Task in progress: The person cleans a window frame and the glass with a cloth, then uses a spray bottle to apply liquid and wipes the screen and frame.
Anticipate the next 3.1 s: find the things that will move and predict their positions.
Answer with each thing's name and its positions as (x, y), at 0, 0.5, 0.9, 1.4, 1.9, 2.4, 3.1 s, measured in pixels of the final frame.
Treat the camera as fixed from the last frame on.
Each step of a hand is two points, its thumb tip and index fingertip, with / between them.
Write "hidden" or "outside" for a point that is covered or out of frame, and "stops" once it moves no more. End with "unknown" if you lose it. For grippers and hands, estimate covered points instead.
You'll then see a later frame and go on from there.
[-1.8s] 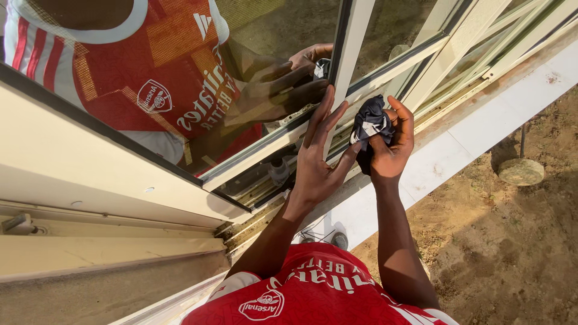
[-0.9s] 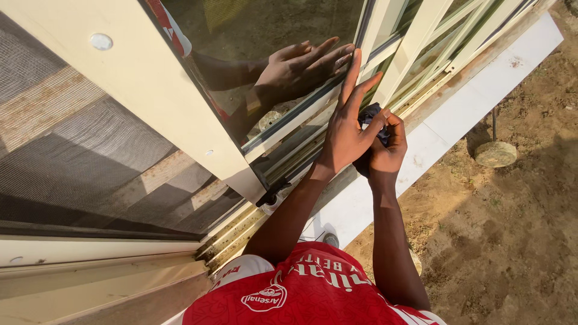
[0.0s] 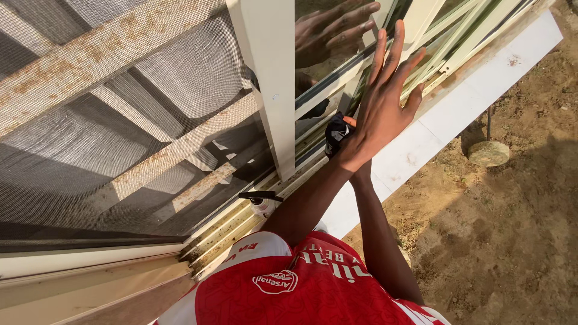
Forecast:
dark navy cloth with white print: (337, 135) (341, 139) (350, 144) (352, 159) (365, 159) (367, 159) (279, 144)
cream-framed sliding glass window panel: (330, 63) (351, 59) (377, 69) (401, 61) (432, 47) (432, 47) hidden
left hand: (424, 91)/(428, 55) (358, 109)/(280, 84) (377, 97)/(315, 59) (388, 53)/(374, 13) (418, 26)/outside (394, 32)/(389, 5) (290, 146)/(288, 127)
right hand: (346, 137)/(344, 125) (352, 139)/(354, 125) (358, 139)/(355, 118) (362, 143)/(361, 122) (374, 146)/(375, 127) (378, 149)/(380, 132) (342, 160)/(327, 136)

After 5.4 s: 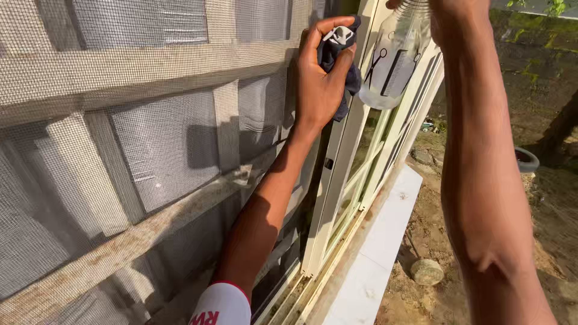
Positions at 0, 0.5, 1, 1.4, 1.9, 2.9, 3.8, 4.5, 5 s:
dark navy cloth with white print: (341, 69) (357, 20) (355, 21) (352, 32) (344, 52) (342, 75) (332, 114) (330, 130) (325, 153)
clear spray bottle with black trigger: hidden (416, 1) outside outside outside (421, 28) (402, 94) (382, 130) (379, 157)
left hand: (351, 44)/(349, 26) outside (362, 3)/outside (358, 12)/outside (352, 32)/(350, 11) (347, 58)/(346, 42) (337, 99)/(335, 83) (335, 115)/(333, 100) (331, 139)/(328, 125)

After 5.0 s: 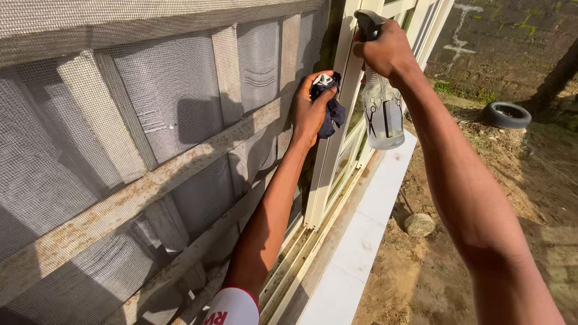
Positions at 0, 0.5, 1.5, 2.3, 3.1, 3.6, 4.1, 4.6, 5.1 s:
dark navy cloth with white print: (329, 103) (325, 133) (319, 172) (314, 199) (308, 222) (297, 252) (281, 299) (292, 315) (320, 276)
clear spray bottle with black trigger: (383, 104) (383, 137) (369, 192) (357, 219) (356, 250) (360, 245) (307, 269) outside (295, 303)
left hand: (334, 88)/(332, 73) (331, 120)/(329, 107) (324, 164)/(327, 150) (319, 192)/(321, 181) (313, 216)/(312, 204) (300, 244)/(298, 230) (280, 289)/(270, 274) (289, 310)/(268, 290) (310, 268)/(309, 240)
right hand: (361, 48)/(365, 46) (361, 87)/(361, 79) (346, 153)/(346, 144) (337, 186)/(335, 177) (331, 223)/(331, 214) (327, 233)/(333, 208) (280, 285)/(286, 241) (276, 311)/(261, 292) (321, 269)/(313, 258)

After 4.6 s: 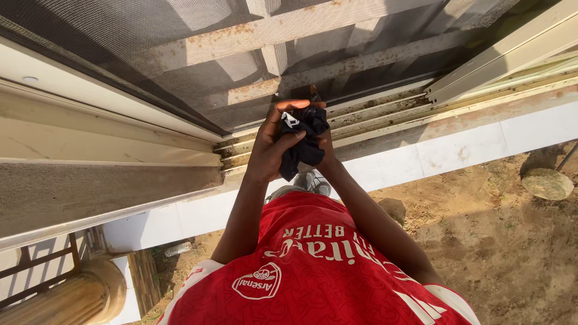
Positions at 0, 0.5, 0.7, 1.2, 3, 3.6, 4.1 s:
dark navy cloth with white print: (303, 137) (357, 133) (380, 132) (450, 139) hidden hidden hidden
clear spray bottle with black trigger: (305, 162) (301, 125) (301, 125) (301, 125) hidden hidden hidden
left hand: (303, 132)/(299, 101) (348, 113)/(376, 87) (371, 106)/(401, 88) (457, 138)/(483, 79) unknown
right hand: (304, 130)/(305, 107) (368, 131)/(370, 117) (394, 134)/(403, 121) (489, 114)/(480, 121) unknown

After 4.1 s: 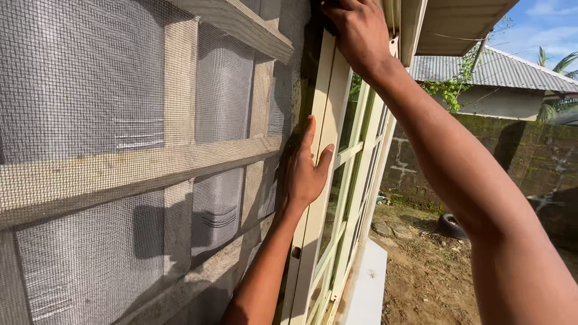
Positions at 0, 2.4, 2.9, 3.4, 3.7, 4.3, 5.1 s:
dark navy cloth with white print: (329, 18) hidden (331, 79) (329, 77) (328, 77) (333, 25) (327, 59)
left hand: (331, 145)/(310, 114) (345, 164)/(307, 143) (312, 151)/(310, 149) (300, 145)/(301, 141) (299, 145)/(300, 141) (299, 133)/(298, 134) (292, 113)/(296, 115)

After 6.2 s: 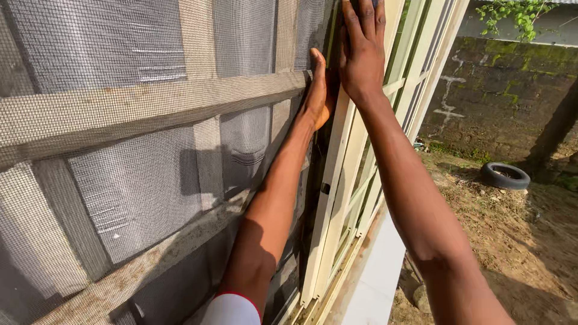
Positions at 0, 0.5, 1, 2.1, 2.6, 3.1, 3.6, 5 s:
dark navy cloth with white print: (363, 5) (358, 60) hidden (342, 118) (339, 142) (337, 164) (340, 131) hidden
left hand: (312, 54)/(327, 52) (313, 59)/(327, 57) (314, 60)/(320, 54) (313, 80)/(320, 72) (324, 91)/(326, 80) (319, 107)/(319, 91) (308, 127)/(317, 117) (317, 143)/(315, 128)
right hand: (346, 34)/(345, 11) (337, 90)/(336, 59) unknown

